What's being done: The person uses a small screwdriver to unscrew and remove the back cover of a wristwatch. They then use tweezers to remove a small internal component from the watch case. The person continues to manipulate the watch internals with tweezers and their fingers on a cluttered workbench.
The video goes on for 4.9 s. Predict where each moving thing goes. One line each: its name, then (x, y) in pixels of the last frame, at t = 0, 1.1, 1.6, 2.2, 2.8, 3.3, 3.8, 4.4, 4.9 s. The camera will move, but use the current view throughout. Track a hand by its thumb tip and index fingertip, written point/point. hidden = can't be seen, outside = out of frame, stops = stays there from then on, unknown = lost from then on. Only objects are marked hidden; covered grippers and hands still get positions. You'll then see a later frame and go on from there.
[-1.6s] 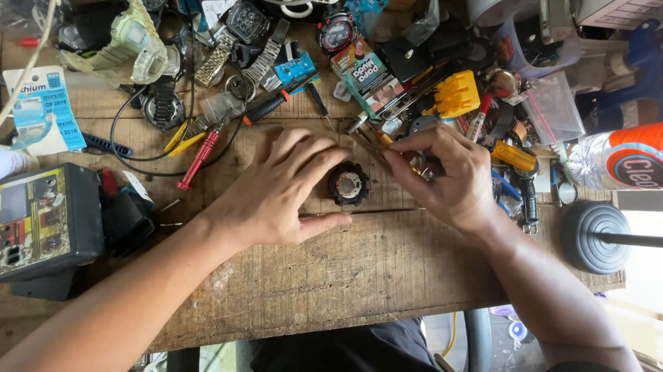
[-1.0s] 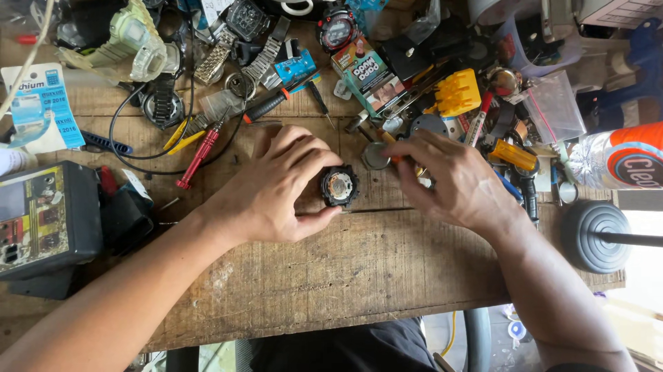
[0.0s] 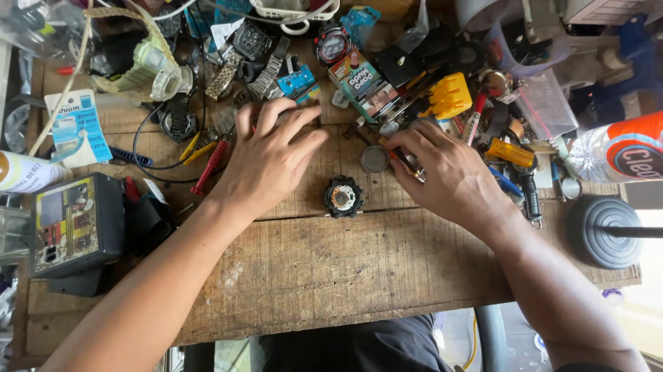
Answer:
small black tweezers: hidden hidden hidden hidden hidden (351, 4) (347, 182) (372, 179) (386, 166)
left hand: (314, 148)/(321, 134) (315, 155)/(315, 143) (311, 153)/(311, 151) (313, 150)/(315, 143) (316, 153)/(313, 147) (306, 159)/(306, 152) (328, 193)/(331, 183) (335, 184)/(335, 177) (347, 214)/(335, 165)

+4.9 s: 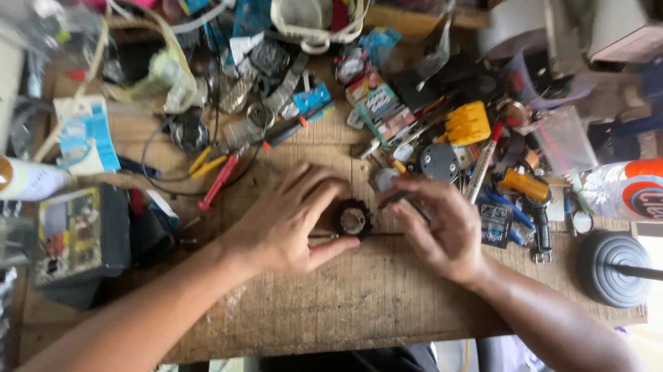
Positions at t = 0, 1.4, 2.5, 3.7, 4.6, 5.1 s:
small black tweezers: (406, 202) (358, 207) (360, 210) hidden hidden hidden
left hand: (360, 244)/(351, 194) (359, 249)/(346, 207) (360, 248)/(349, 211) (359, 249)/(348, 213) (360, 248)/(353, 211) (361, 249)/(355, 211)
right hand: (398, 214)/(395, 191) (369, 214)/(358, 200) (351, 224)/(365, 206) (350, 227)/(359, 211) (359, 216)/(359, 201) (355, 217)/(358, 198)

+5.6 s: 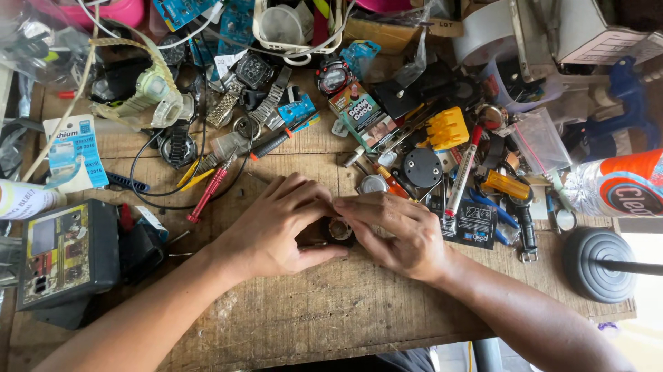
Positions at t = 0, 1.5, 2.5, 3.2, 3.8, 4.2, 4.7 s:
right hand: (348, 222)/(342, 207) (363, 214)/(358, 199) stops

